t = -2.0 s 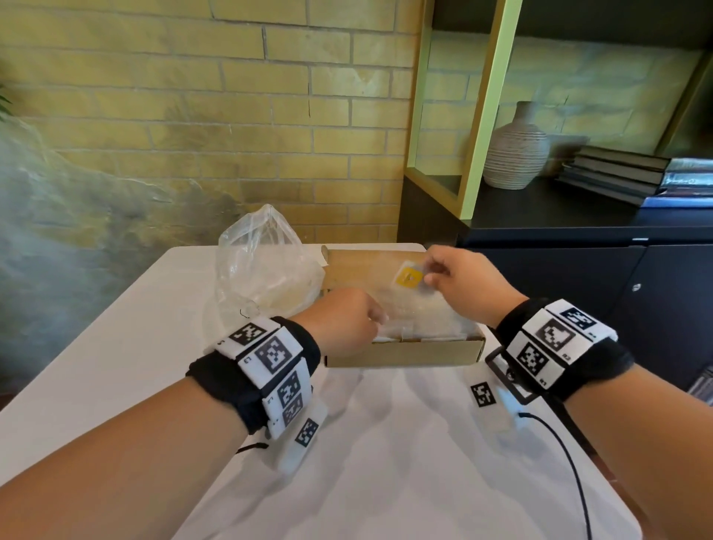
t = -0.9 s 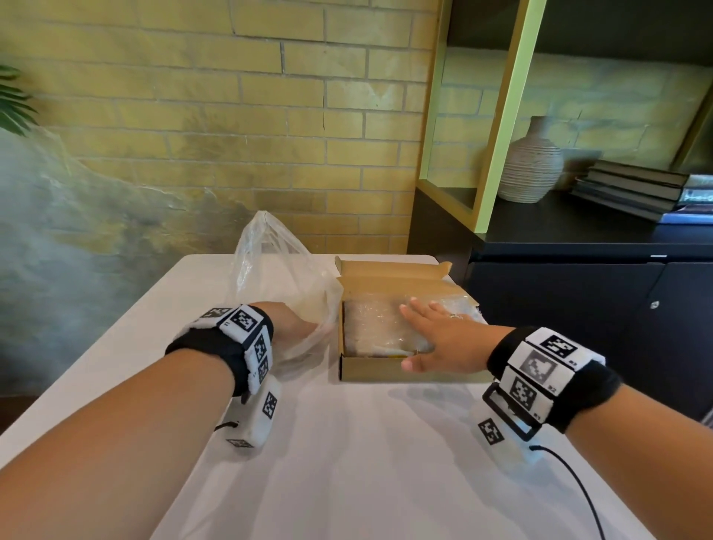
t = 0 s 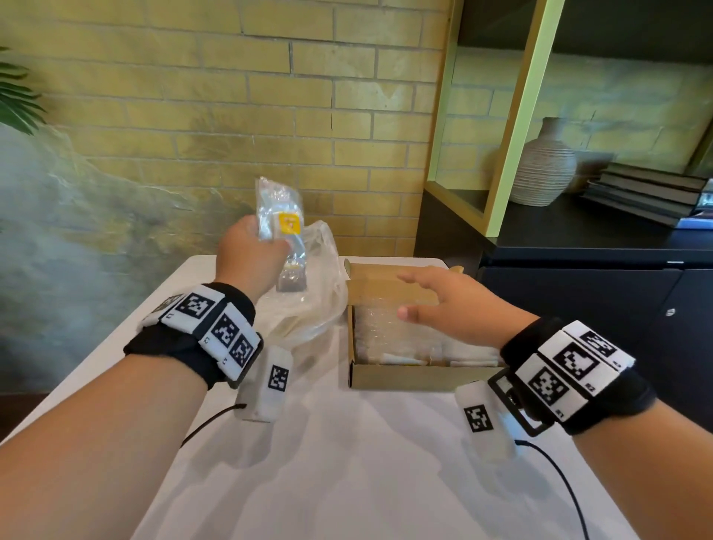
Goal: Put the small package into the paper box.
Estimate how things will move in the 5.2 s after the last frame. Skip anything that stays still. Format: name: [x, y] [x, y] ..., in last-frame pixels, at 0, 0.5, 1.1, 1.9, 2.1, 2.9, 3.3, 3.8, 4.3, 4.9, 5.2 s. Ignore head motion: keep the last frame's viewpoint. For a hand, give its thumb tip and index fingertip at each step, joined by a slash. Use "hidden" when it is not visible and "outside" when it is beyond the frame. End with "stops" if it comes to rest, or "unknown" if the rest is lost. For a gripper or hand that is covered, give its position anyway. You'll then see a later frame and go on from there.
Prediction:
bunch of clear tea packets: [283, 232] [383, 235] [363, 235] [369, 235] [377, 243] [353, 246] [368, 240] [346, 234] [363, 241] [371, 231] [374, 227]
clear tea packet with yellow label: hidden hidden hidden hidden hidden hidden hidden hidden hidden [438, 282] [443, 306]
left hand: [289, 239]/[290, 233] [400, 245]/[396, 228] [376, 270]/[381, 245] [385, 271]/[382, 253] [394, 275]/[390, 250] [360, 266]/[359, 243] [388, 268]/[383, 247] [367, 262]/[361, 237] [383, 276]/[379, 250] [376, 245]/[384, 240] [378, 242]/[384, 230]
right hand: [393, 310]/[391, 266] [394, 238]/[388, 244] [439, 252]/[438, 247] [382, 277]/[389, 271] [386, 257]/[398, 265] [437, 299]/[427, 293] [377, 284]/[380, 252] [432, 296]/[430, 294] [406, 288]/[405, 283] [447, 292]/[440, 291] [454, 307]/[442, 302]

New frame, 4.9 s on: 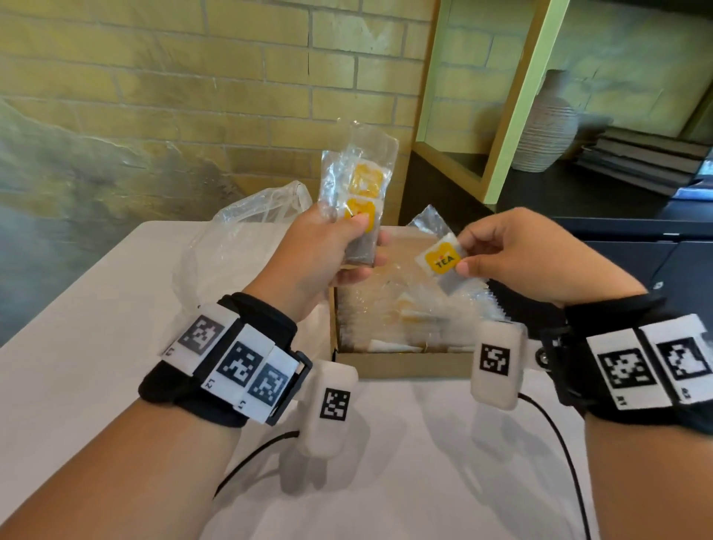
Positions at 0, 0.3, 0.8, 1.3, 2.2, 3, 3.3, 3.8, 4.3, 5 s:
clear tea packet with yellow label: [441, 256] [444, 285] [432, 324] [421, 312] [407, 301] [404, 300] [402, 301] hidden hidden hidden
left hand: [364, 209]/[374, 204] [367, 206]/[374, 191] [375, 217]/[370, 203] [365, 206]/[344, 182] [365, 207]/[361, 186] [358, 208]/[351, 186] [359, 207]/[333, 182] [357, 209]/[341, 183] [355, 207]/[335, 185] [357, 207]/[346, 186]
right hand: [448, 268]/[440, 267] [455, 286]/[441, 279] [432, 258]/[421, 252] [448, 280]/[436, 296] [419, 341]/[387, 301] [424, 386]/[396, 303] [435, 375]/[380, 304] [432, 363]/[382, 292] [419, 363]/[379, 293] [384, 358]/[385, 282]

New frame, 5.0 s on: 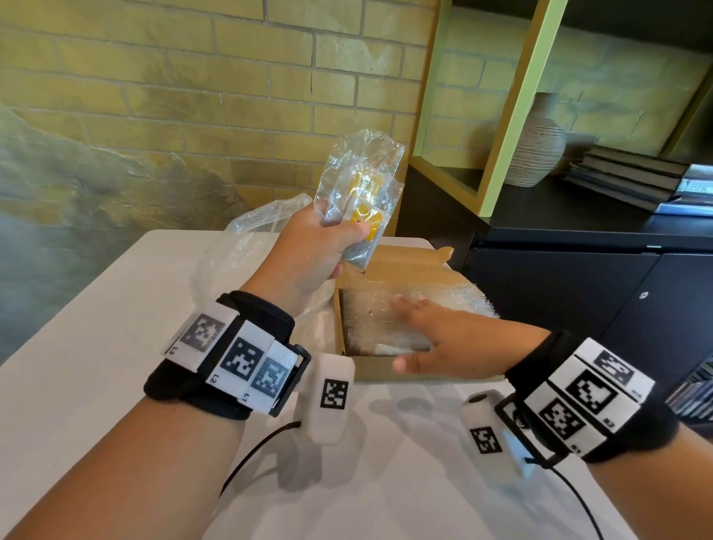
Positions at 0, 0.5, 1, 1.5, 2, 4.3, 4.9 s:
bunch of clear tea packets: [361, 197] [388, 214] [370, 200] [377, 202] [418, 206] hidden hidden
left hand: [365, 219]/[354, 199] [385, 236]/[391, 230] [359, 219]/[371, 215] [360, 227]/[368, 229] [377, 244]/[386, 240] [270, 301]/[261, 305] [252, 249]/[260, 249]
right hand: [390, 360]/[389, 289] [400, 240]/[406, 247] [432, 306]/[409, 281] [397, 359]/[397, 292] [430, 225]/[417, 218] [388, 366]/[388, 293] [401, 358]/[393, 291]

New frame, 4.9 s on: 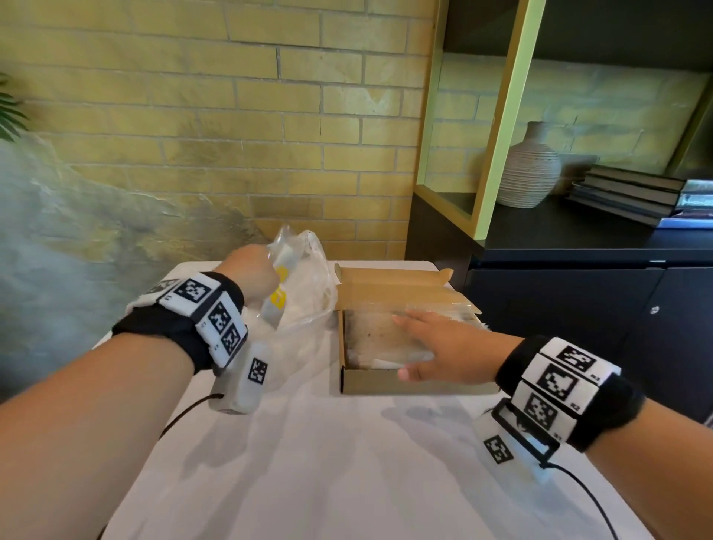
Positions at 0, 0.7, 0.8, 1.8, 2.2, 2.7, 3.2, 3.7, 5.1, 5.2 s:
bunch of clear tea packets: [280, 278] [362, 225] [351, 226] [359, 239] [366, 243] [373, 245] [352, 241] [351, 248] [372, 245] [373, 244]
clear tea packet with yellow label: hidden [402, 233] [418, 231] hidden hidden hidden hidden hidden hidden hidden
left hand: [264, 277]/[272, 277] [364, 231]/[368, 224] [355, 231]/[361, 223] [361, 237]/[335, 218] [368, 242]/[340, 220] [377, 258]/[373, 243] [363, 254]/[355, 232] [363, 255]/[341, 228] [383, 267]/[377, 244] [385, 264]/[377, 240]
right hand: [394, 371]/[388, 311] [401, 248]/[403, 238] [421, 243]/[421, 239] [375, 342]/[383, 303] [360, 336]/[369, 302] [376, 257]/[388, 249] [433, 264]/[419, 253] [393, 329]/[398, 289] [399, 246]/[400, 245] [385, 251]/[385, 252]

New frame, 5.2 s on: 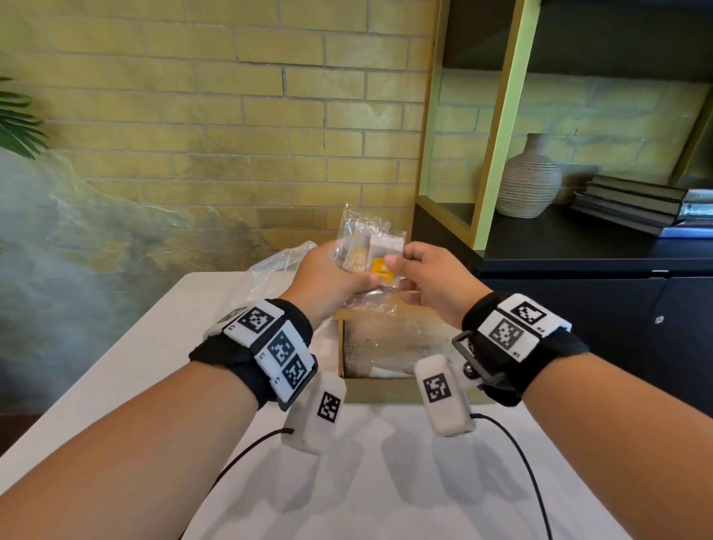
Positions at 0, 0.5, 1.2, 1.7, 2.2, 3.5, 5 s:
bunch of clear tea packets: [371, 256] [454, 229] [475, 231] [467, 234] [464, 234] [454, 237] hidden
clear tea packet with yellow label: hidden [383, 254] [410, 309] hidden hidden hidden hidden
left hand: [382, 275]/[374, 253] [373, 262]/[379, 260] [388, 297]/[387, 302] [422, 320]/[417, 297] [376, 301]/[374, 309] [372, 313]/[369, 315] [359, 256]/[378, 259]
right hand: [382, 262]/[383, 264] [458, 228]/[458, 209] [479, 228]/[480, 212] [471, 231]/[469, 217] [470, 231]/[468, 214] [459, 234]/[459, 219] [407, 317]/[401, 285]

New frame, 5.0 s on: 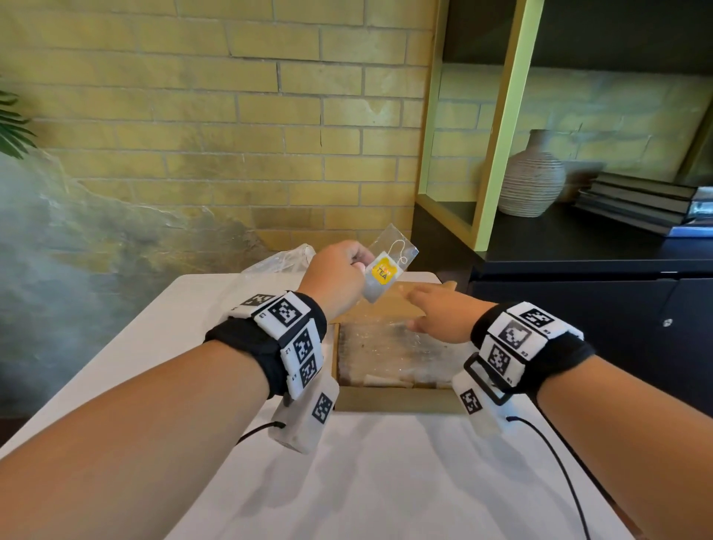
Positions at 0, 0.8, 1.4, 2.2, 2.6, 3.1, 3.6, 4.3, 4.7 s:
clear plastic bag: [267, 276] [267, 276] [267, 276] [267, 276] [267, 276] [267, 276] [267, 276] [267, 276] [299, 250]
clear tea packet with yellow label: [385, 265] [419, 325] hidden hidden hidden hidden hidden hidden hidden
left hand: [354, 260]/[374, 262] [391, 313]/[407, 315] [407, 325]/[398, 308] [403, 376]/[377, 320] [394, 376]/[365, 320] [337, 331]/[344, 334] [332, 310]/[336, 316] [269, 370]/[228, 332] unknown
right hand: [405, 322]/[399, 289] [435, 391]/[427, 314] [406, 348]/[406, 314] [411, 410]/[407, 319] [425, 401]/[423, 315] [471, 335]/[461, 333] [450, 314]/[441, 299] [410, 402]/[388, 313] [409, 397]/[388, 311]

